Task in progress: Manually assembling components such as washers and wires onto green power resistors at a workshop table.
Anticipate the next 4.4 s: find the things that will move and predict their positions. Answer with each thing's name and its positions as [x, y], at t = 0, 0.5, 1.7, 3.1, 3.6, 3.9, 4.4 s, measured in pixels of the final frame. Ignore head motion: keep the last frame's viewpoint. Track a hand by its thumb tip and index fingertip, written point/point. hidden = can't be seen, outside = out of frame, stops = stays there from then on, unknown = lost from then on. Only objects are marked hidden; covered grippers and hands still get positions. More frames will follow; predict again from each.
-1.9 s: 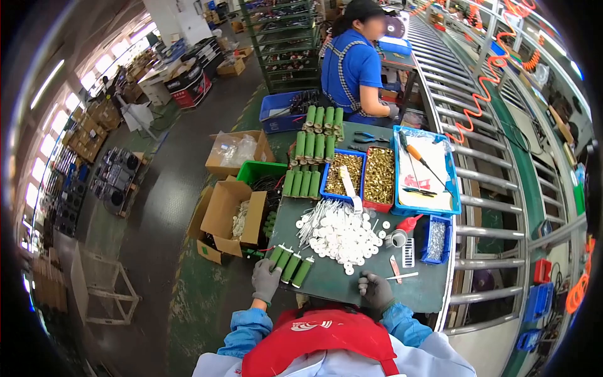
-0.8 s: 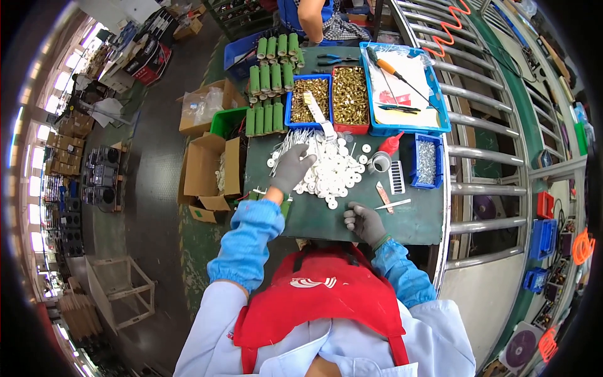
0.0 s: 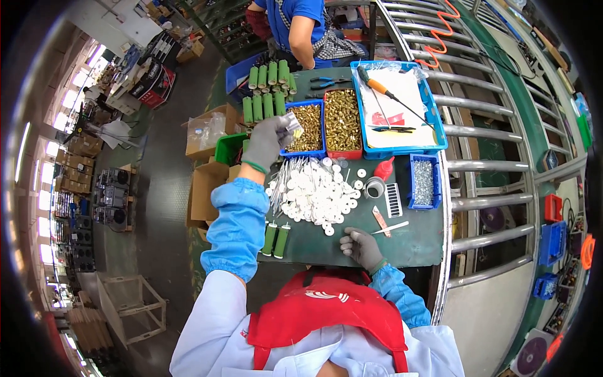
strip of barcode labels: [292, 123] [294, 106] hidden [307, 141] [308, 146] [304, 157] [303, 118]
left hand: [282, 118]/[289, 120] [287, 102]/[293, 102] [313, 112]/[314, 108] [313, 113]/[317, 107] [319, 118]/[324, 113] [312, 124]/[314, 114] [305, 143]/[310, 135]

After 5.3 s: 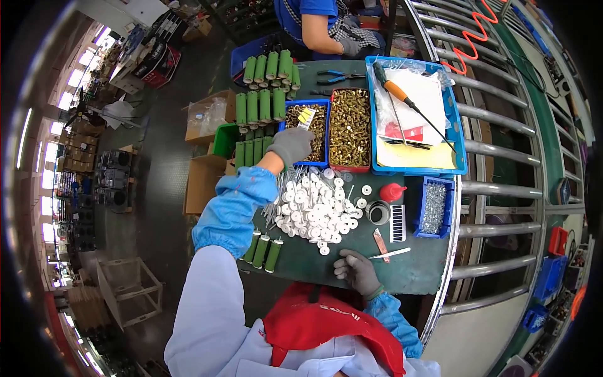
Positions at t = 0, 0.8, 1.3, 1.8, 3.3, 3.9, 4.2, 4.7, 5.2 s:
strip of barcode labels: [305, 119] [304, 121] [304, 117] [294, 140] stops
left hand: [306, 142]/[311, 135] [306, 146]/[314, 134] [308, 136]/[314, 123] [310, 162]/[311, 154] [268, 238]/[263, 227] [237, 162]/[231, 142] [242, 161]/[241, 145] [235, 161]/[235, 160] [227, 146]/[237, 146]
right hand: [351, 257]/[341, 253] [351, 256]/[341, 253] [350, 257]/[340, 253] [349, 256]/[339, 252] [354, 252]/[344, 248] [355, 252]/[348, 248] [358, 252]/[350, 248] [358, 254]/[353, 251] [323, 254]/[321, 250]

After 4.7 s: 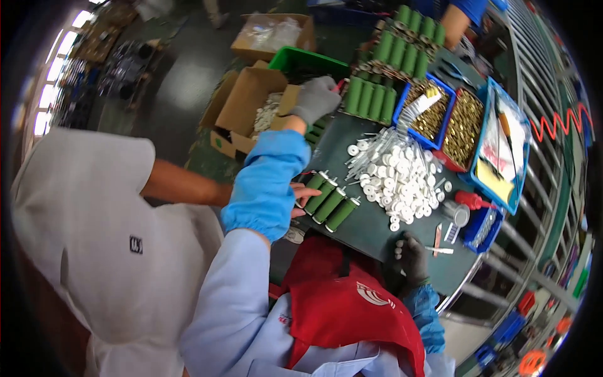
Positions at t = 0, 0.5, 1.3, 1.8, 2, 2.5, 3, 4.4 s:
green four-resistor pack with wires: [370, 100] [377, 98] [367, 212] [377, 247] [380, 244] [382, 236] [385, 235] [384, 232]
left hand: [334, 92]/[333, 90] [357, 74]/[362, 80] [355, 198]/[361, 206] [342, 232]/[340, 233] [349, 234]/[348, 226] [376, 238]/[383, 224] stops
right hand: [412, 239]/[405, 234] [398, 231]/[390, 225] [393, 204]/[356, 192] [387, 257]/[384, 246] [386, 253]/[398, 247] [382, 241]/[403, 233] [384, 240]/[404, 232] [381, 236]/[395, 226]

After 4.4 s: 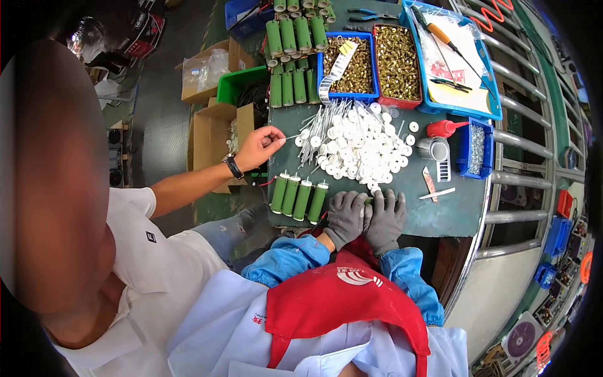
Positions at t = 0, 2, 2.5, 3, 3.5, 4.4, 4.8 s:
green four-resistor pack with wires: [369, 202] [374, 218] stops
long metal screw: hidden hidden hidden [350, 122] [349, 139] [347, 170] [362, 182]
left hand: [368, 208]/[365, 195] [341, 156]/[344, 155] [365, 135]/[367, 137] [365, 129]/[365, 126] [367, 156]/[362, 143] [363, 178]/[362, 176] [358, 183]/[360, 177]
right hand: [369, 207]/[379, 191] [383, 104]/[390, 110] [387, 138]/[382, 135] [399, 156]/[394, 153] [393, 166]/[389, 165] [372, 174]/[370, 173] [381, 176]/[376, 171]

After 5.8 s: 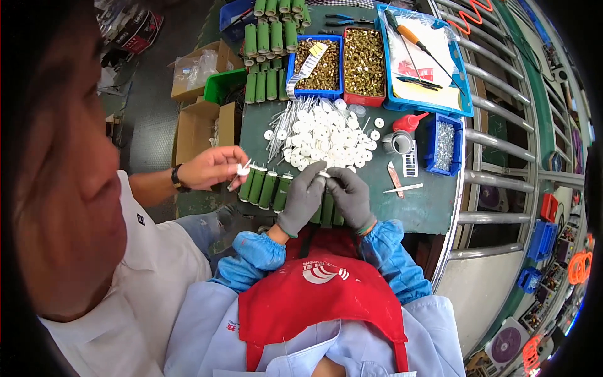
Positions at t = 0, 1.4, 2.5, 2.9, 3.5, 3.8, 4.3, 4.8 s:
green four-resistor pack with wires: [330, 209] [338, 206] [337, 201] [334, 196] [338, 200] [337, 198] [336, 205] [340, 201]
long metal screw: hidden [236, 147] [278, 192] [317, 241] [326, 234] [318, 231] [323, 221] [324, 185]
white ceramic washer: [324, 174] [244, 185] [283, 224] hidden hidden hidden [320, 223] hidden
left hand: [320, 179]/[324, 168] [247, 183]/[246, 172] [288, 226]/[287, 216] [309, 271]/[313, 265] [316, 263]/[324, 254] [311, 256]/[316, 248] [320, 224]/[318, 214] [320, 226]/[325, 216]
right hand: [327, 182]/[328, 173] [311, 202]/[306, 199] [345, 217]/[345, 186] [342, 212]/[345, 177] [345, 215]/[346, 181] [346, 215]/[346, 180] [344, 205]/[342, 179] [336, 181]/[328, 175]

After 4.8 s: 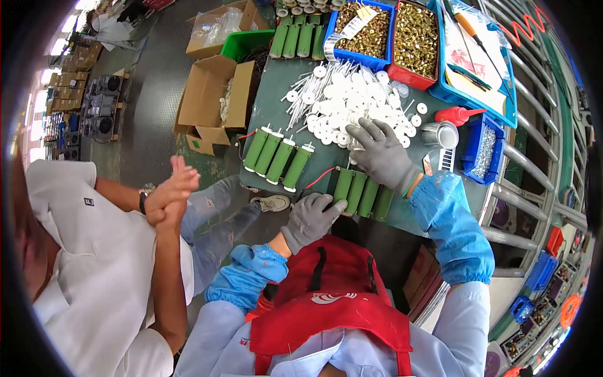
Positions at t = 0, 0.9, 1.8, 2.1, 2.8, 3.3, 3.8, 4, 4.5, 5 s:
white ceramic washer: hidden [374, 167] [406, 177] [404, 178] [407, 161] [377, 156] [378, 161] [384, 151] [367, 151] [364, 150]
left hand: [335, 213]/[343, 202] [340, 209]/[343, 198] [388, 87]/[386, 86] [402, 91]/[399, 87] [393, 111]/[393, 108] [367, 158]/[372, 150] [354, 165]/[356, 153] [338, 139]/[341, 129] [349, 148]/[359, 141] [334, 201]/[336, 180]
right hand: [362, 164]/[354, 156] [382, 174]/[382, 165] [414, 182]/[404, 175] [412, 182]/[402, 175] [417, 166]/[406, 161] [387, 161]/[380, 154] [380, 169]/[378, 162] [392, 151]/[391, 145] [369, 152]/[372, 149] [365, 148]/[368, 145]

